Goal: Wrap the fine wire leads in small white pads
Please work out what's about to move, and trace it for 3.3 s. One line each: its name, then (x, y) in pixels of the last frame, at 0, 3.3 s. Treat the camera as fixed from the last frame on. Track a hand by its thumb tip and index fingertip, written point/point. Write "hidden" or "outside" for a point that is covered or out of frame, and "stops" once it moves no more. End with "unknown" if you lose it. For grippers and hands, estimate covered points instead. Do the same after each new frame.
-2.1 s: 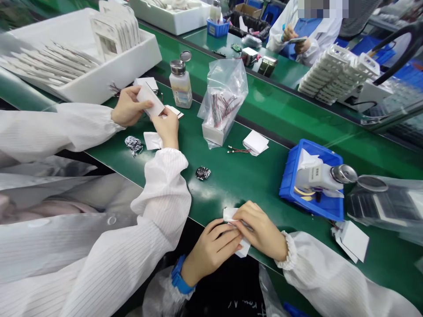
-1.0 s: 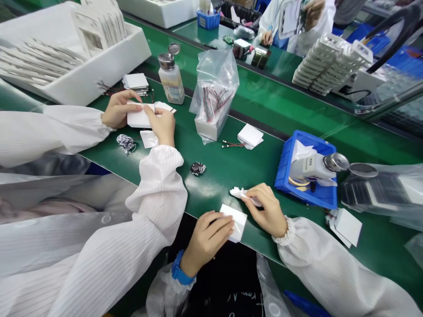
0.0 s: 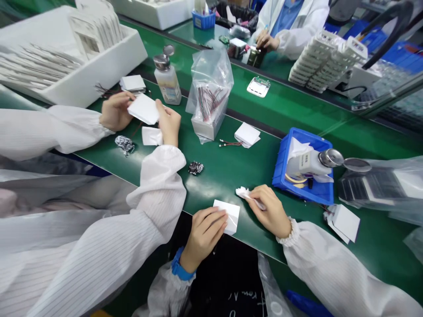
white square panel with wire lead: (227, 217) (251, 135)
left hand: (223, 222)/(229, 218) (206, 127)/(202, 117)
right hand: (249, 201)/(249, 203) (341, 233)/(336, 220)

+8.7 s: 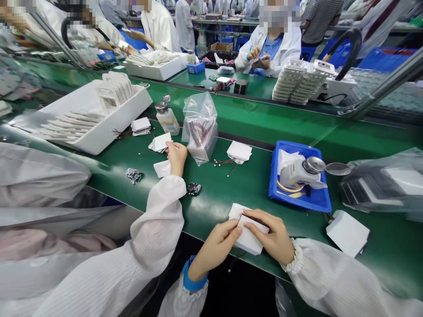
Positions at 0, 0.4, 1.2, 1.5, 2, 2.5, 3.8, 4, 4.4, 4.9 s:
left hand: (243, 226)/(247, 237) (245, 226)/(242, 239) (244, 226)/(246, 238) (243, 226)/(247, 237) (243, 228)/(234, 243) (244, 227)/(235, 241) (245, 227)/(240, 244) (245, 226)/(238, 243) (244, 227)/(237, 243) (245, 227)/(241, 243)
right hand: (247, 223)/(241, 214) (246, 222)/(240, 215) (247, 223)/(239, 218) (247, 225)/(238, 222) (248, 225)/(238, 214) (248, 226)/(238, 217) (248, 225)/(245, 228) (248, 222)/(244, 218) (249, 224)/(239, 218) (249, 222)/(241, 221)

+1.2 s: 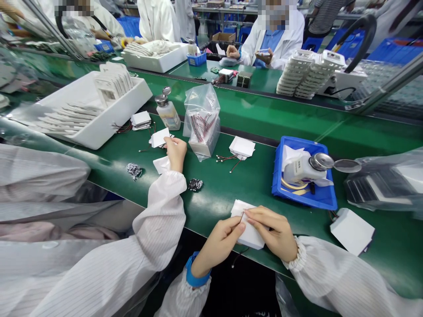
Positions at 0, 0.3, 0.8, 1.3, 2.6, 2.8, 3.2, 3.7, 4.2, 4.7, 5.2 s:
white square panel with black edge and wire lead: (251, 232) (252, 232) (252, 236) (252, 238) (254, 236) (255, 234) (253, 236) (254, 237) (250, 228) (246, 222) (251, 236)
left hand: (248, 223)/(249, 235) (247, 223)/(250, 234) (246, 225)/(237, 240) (247, 224)/(237, 238) (248, 225)/(243, 241) (248, 224)/(241, 240) (247, 224)/(239, 240) (248, 224)/(243, 240) (244, 223)/(245, 237) (240, 225)/(246, 226) (247, 225)/(244, 239)
right hand: (251, 220)/(242, 215) (250, 222)/(241, 219) (251, 223)/(242, 211) (252, 223)/(241, 215) (252, 222)/(248, 225) (251, 219)/(248, 216) (252, 221)/(243, 215) (253, 219)/(245, 219) (251, 223)/(244, 223) (246, 248)/(243, 242) (253, 221)/(245, 216)

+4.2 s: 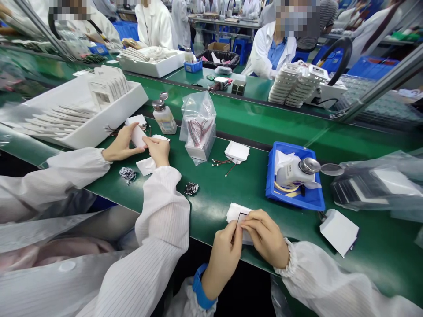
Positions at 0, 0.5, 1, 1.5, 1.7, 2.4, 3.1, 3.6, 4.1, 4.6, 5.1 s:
white square panel with black edge and wire lead: (245, 231) (242, 225) (247, 238) (246, 239) (246, 240) (247, 237) (245, 235) (246, 231) (251, 232) (253, 230) (247, 228)
left hand: (240, 225)/(241, 240) (236, 227)/(242, 228) (242, 228)/(239, 242) (243, 229)/(242, 243) (242, 227)/(242, 242) (242, 227)/(242, 241) (239, 226)/(241, 239) (239, 230)/(244, 240) (240, 234)/(251, 232) (240, 236)/(247, 221) (237, 231)/(245, 223)
right hand: (246, 225)/(239, 226) (242, 250)/(238, 243) (248, 223)/(240, 219) (245, 224)/(239, 224) (243, 223)/(239, 224) (244, 221)/(238, 222) (241, 220)/(236, 221) (243, 224)/(241, 224) (243, 227)/(244, 234) (246, 225)/(244, 231) (246, 223)/(245, 223)

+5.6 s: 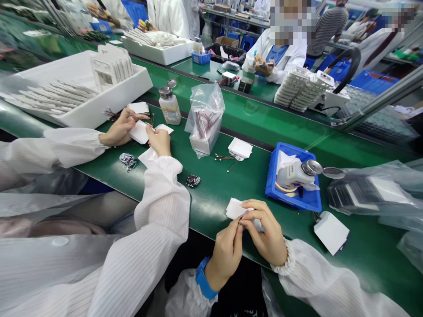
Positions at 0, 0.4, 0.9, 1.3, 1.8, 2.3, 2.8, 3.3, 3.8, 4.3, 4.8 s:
white square panel with black edge and wire lead: (253, 223) (253, 224) (252, 223) (250, 223) (248, 222) (235, 217) (232, 214) (225, 224) (232, 256) (227, 251) (219, 243)
left hand: (240, 227)/(248, 219) (239, 228)/(249, 216) (241, 227)/(248, 217) (238, 227)/(247, 220) (238, 227)/(246, 218) (226, 219)/(233, 220) (222, 217)/(228, 215) (216, 227)/(224, 233) (217, 257)/(226, 265) (213, 252)/(221, 261) (208, 242)/(215, 251)
right hand: (245, 219)/(243, 219) (246, 220)/(242, 220) (248, 218)/(244, 219) (242, 219)/(243, 218) (248, 216)/(247, 219) (263, 204)/(261, 208) (276, 197)/(275, 200) (286, 193)/(285, 196) (193, 190)/(197, 190) (190, 183)/(197, 175) (213, 189)/(210, 176)

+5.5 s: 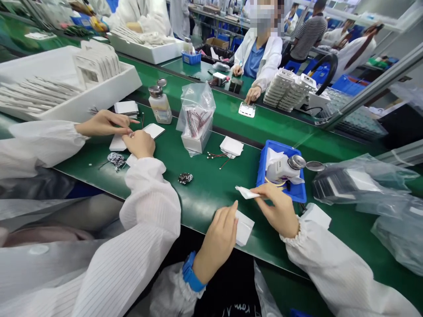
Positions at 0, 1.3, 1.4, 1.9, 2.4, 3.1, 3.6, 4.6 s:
white wiping cloth: (248, 193) (231, 212) (234, 204) (231, 211) (229, 218) (245, 222) (249, 212) (222, 210)
white square panel with black edge and wire lead: (243, 228) (241, 231) (240, 228) (241, 235) (242, 239) (237, 225) (238, 225) (238, 234)
left hand: (234, 222)/(238, 203) (234, 232)/(241, 226) (234, 232)/(241, 227) (235, 233)/(242, 228) (235, 234)/(242, 230) (229, 230)/(239, 223) stops
right hand: (253, 195)/(248, 194) (233, 209)/(233, 212) (233, 208)/(234, 211) (233, 208)/(234, 212) (233, 211)/(234, 215) (250, 220)/(250, 222) (252, 216)/(252, 218) (227, 208)/(228, 210)

